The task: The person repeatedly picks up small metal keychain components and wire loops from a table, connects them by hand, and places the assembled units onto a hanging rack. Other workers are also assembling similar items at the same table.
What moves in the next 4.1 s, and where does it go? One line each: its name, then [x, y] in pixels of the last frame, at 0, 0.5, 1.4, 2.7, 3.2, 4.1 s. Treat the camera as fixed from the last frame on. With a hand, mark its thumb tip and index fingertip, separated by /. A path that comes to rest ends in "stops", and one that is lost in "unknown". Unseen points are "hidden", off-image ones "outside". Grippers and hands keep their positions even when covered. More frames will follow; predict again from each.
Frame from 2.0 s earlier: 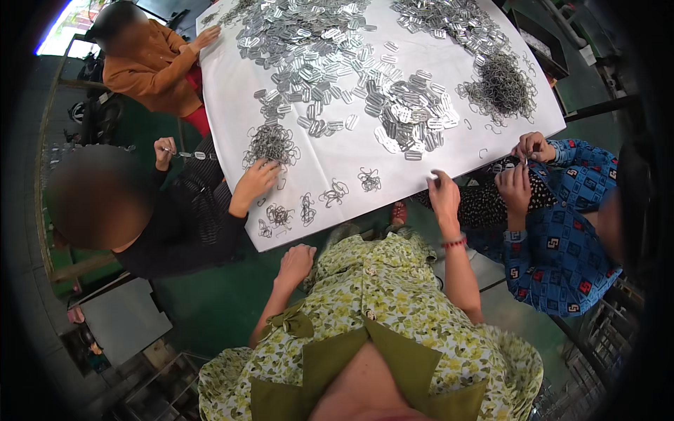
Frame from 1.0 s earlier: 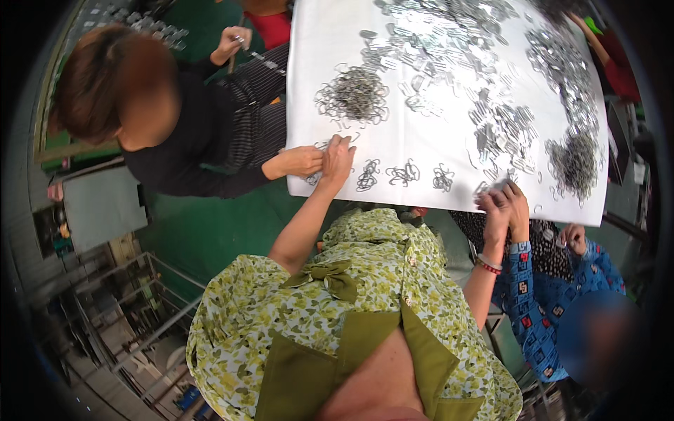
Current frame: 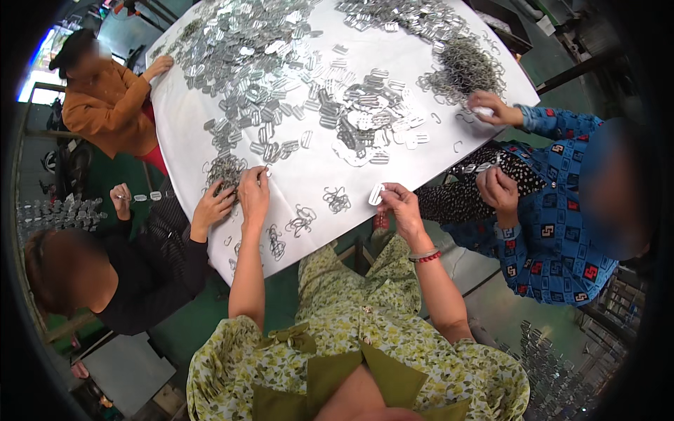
chain of slotted metal plates and wire hooks: [376, 195] [376, 173] [376, 172] [368, 240] [342, 254] [323, 279]
left hand: [263, 173]/[263, 169] [266, 178]/[264, 176] [265, 177]/[262, 176] [366, 246]/[363, 241] [337, 260]/[339, 257] [328, 280]/[327, 278]
right hand: [380, 194]/[379, 186] [380, 175]/[380, 171] [380, 174]/[381, 171] [370, 246]/[370, 233] [448, 223]/[442, 218] [387, 265]/[392, 260]

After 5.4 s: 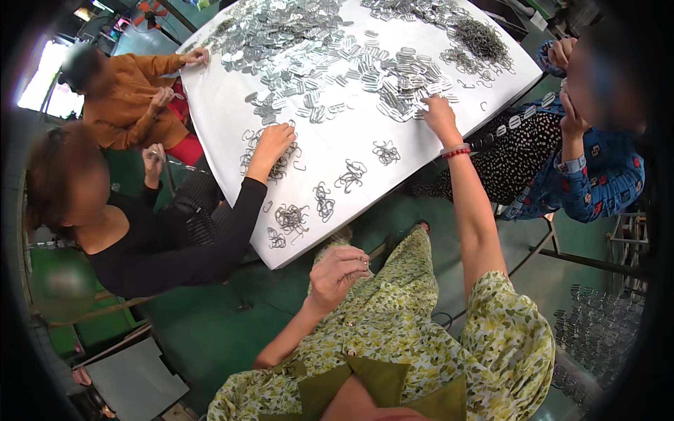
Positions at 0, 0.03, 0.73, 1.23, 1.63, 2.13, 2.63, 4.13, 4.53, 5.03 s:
chain of slotted metal plates and wire hooks: [365, 265] [363, 265] [325, 264] [382, 226] [404, 213] [404, 201] [414, 188] [406, 195] [399, 184] [410, 181]
slotted oval metal plate: hidden hidden [417, 127] [405, 189] [410, 201] [409, 190] [416, 181] hidden hidden hidden
slotted oval metal plate: hidden hidden hidden hidden hidden hidden hidden [413, 95] [422, 129] [413, 173]
left hand: [365, 269]/[358, 264] [363, 269]/[356, 264] [331, 262]/[325, 261] [382, 225]/[382, 221] [404, 222]/[402, 216] [408, 210]/[402, 205] [289, 167]/[288, 163] [400, 192]/[401, 190] [400, 189]/[395, 184] [404, 192]/[397, 188]
right hand: [426, 109]/[423, 105] [424, 110]/[421, 106] [423, 132]/[424, 127] [411, 192]/[412, 183] [416, 207]/[420, 199] [416, 194]/[420, 186] [421, 184]/[425, 176] [418, 107]/[417, 97] [427, 129]/[425, 116] [421, 178]/[426, 165]

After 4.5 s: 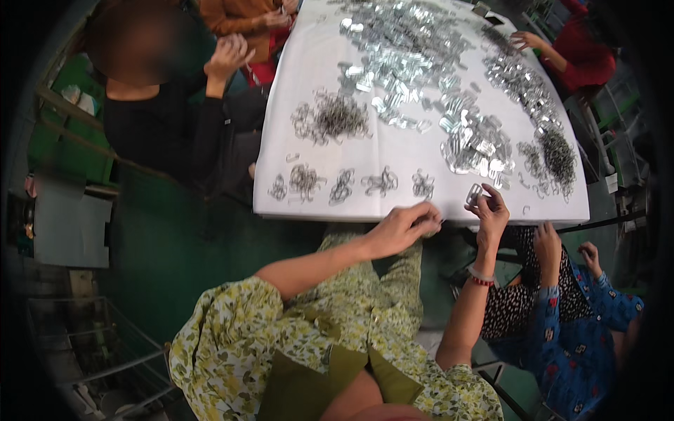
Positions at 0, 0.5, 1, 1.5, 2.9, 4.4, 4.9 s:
chain of slotted metal plates and wire hooks: [438, 222] [449, 225] [435, 233] [435, 241] [426, 229] [444, 228] [439, 229]
slotted oval metal plate: [474, 195] [455, 221] [440, 231] [438, 239] hidden hidden hidden
left hand: [437, 226]/[434, 220] [441, 231]/[436, 224] [350, 143]/[335, 147] [327, 111]/[325, 111] [419, 234]/[420, 229] [361, 127]/[362, 122] [436, 224]/[436, 218]
right hand: [479, 197]/[483, 186] [459, 230]/[470, 221] [446, 236]/[455, 229] [443, 246]/[452, 237] [468, 156]/[466, 156] [456, 229]/[463, 223] [442, 233]/[449, 227]

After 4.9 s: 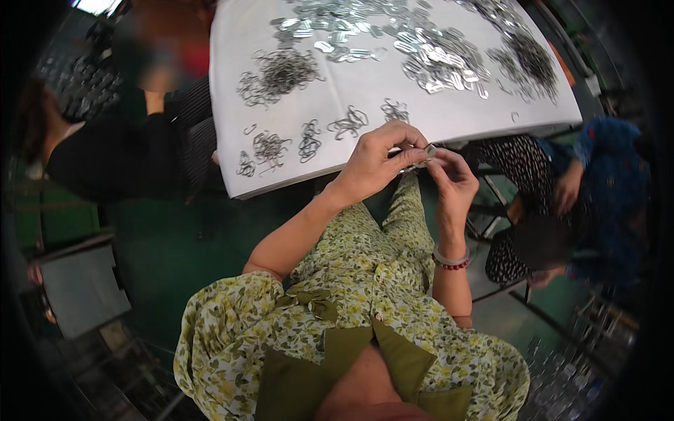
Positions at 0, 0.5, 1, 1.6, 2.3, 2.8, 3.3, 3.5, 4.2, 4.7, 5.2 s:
chain of slotted metal plates and wire hooks: [423, 157] [420, 161] [418, 159] [437, 158] [411, 169] [431, 168] [430, 160] [426, 160] [413, 175] [415, 176] [433, 151]
slotted oval metal plate: hidden hidden hidden [442, 152] [418, 166] [436, 165] hidden hidden hidden hidden hidden
left hand: [418, 152]/[416, 145] [422, 153]/[419, 147] [408, 162]/[409, 158] [433, 173]/[427, 164] [321, 83]/[321, 79] [312, 67]/[313, 62] [422, 165]/[420, 155] [420, 161]/[417, 152] [404, 179]/[407, 171] [408, 183]/[410, 173] [433, 166]/[425, 157]
right hand: [429, 161]/[435, 152] [425, 167]/[432, 156] [443, 93]/[439, 87] [445, 164]/[454, 149] [426, 174]/[433, 162] [442, 171]/[448, 165] [433, 169]/[438, 165] [429, 171]/[434, 165] [418, 83]/[420, 81] [436, 82]/[433, 83] [440, 157]/[445, 145]

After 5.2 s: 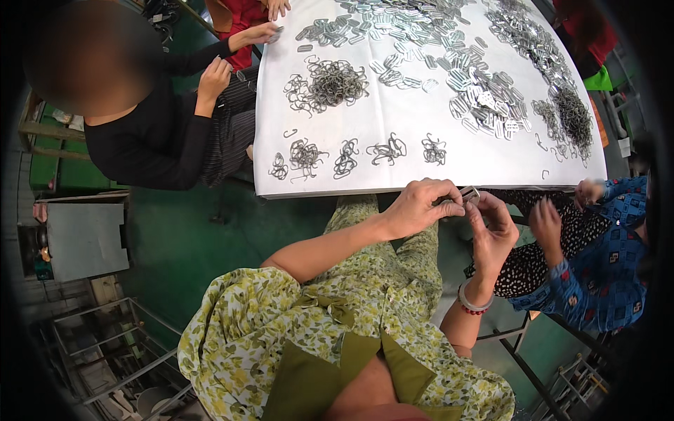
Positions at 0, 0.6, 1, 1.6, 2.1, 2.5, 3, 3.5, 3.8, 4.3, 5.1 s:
chain of slotted metal plates and wire hooks: [463, 199] [447, 203] [437, 200] [441, 203] [432, 222] [474, 209] [472, 176] [486, 168] [476, 175] [486, 182] [535, 187]
slotted oval metal plate: [469, 195] [459, 199] [451, 196] [455, 196] [439, 223] hidden hidden hidden hidden hidden hidden
slotted oval metal plate: hidden hidden hidden hidden hidden hidden hidden hidden hidden [461, 146] [559, 186]
left hand: [460, 214]/[454, 203] [384, 157]/[382, 147] [304, 107]/[303, 107] [304, 103]/[302, 101] [359, 118]/[360, 117] [460, 215]/[467, 200] [464, 184]/[471, 169] [478, 175]/[485, 154] [469, 180]/[471, 162] [472, 186]/[482, 172] [536, 211]/[541, 200]
right hand: [468, 206]/[475, 196] [461, 206]/[472, 200] [454, 206]/[465, 198] [454, 206]/[468, 198] [439, 233]/[453, 225] [456, 221]/[470, 211] [466, 194]/[480, 180] [509, 158]/[509, 144] [461, 131]/[460, 131] [459, 150]/[470, 142] [560, 197]/[571, 180]

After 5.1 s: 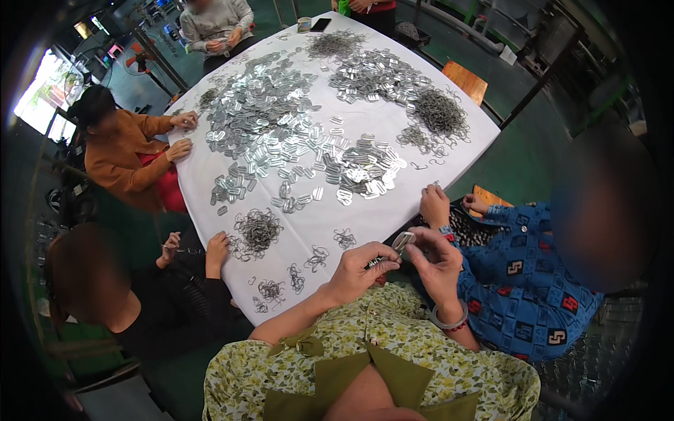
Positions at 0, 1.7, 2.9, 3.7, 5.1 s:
chain of slotted metal plates and wire hooks: [385, 256] [395, 281] [416, 246] [400, 267] [410, 235]
slotted oval metal plate: [402, 242] [424, 268] hidden hidden hidden
left hand: [394, 266]/[395, 258] [257, 253]/[255, 253] [412, 251]/[412, 246] [398, 270]/[402, 266] [407, 247]/[400, 240]
right hand: [407, 246]/[410, 231] [427, 272]/[430, 261] [423, 246]/[422, 240] [392, 192]/[391, 194] [413, 233]/[415, 225]

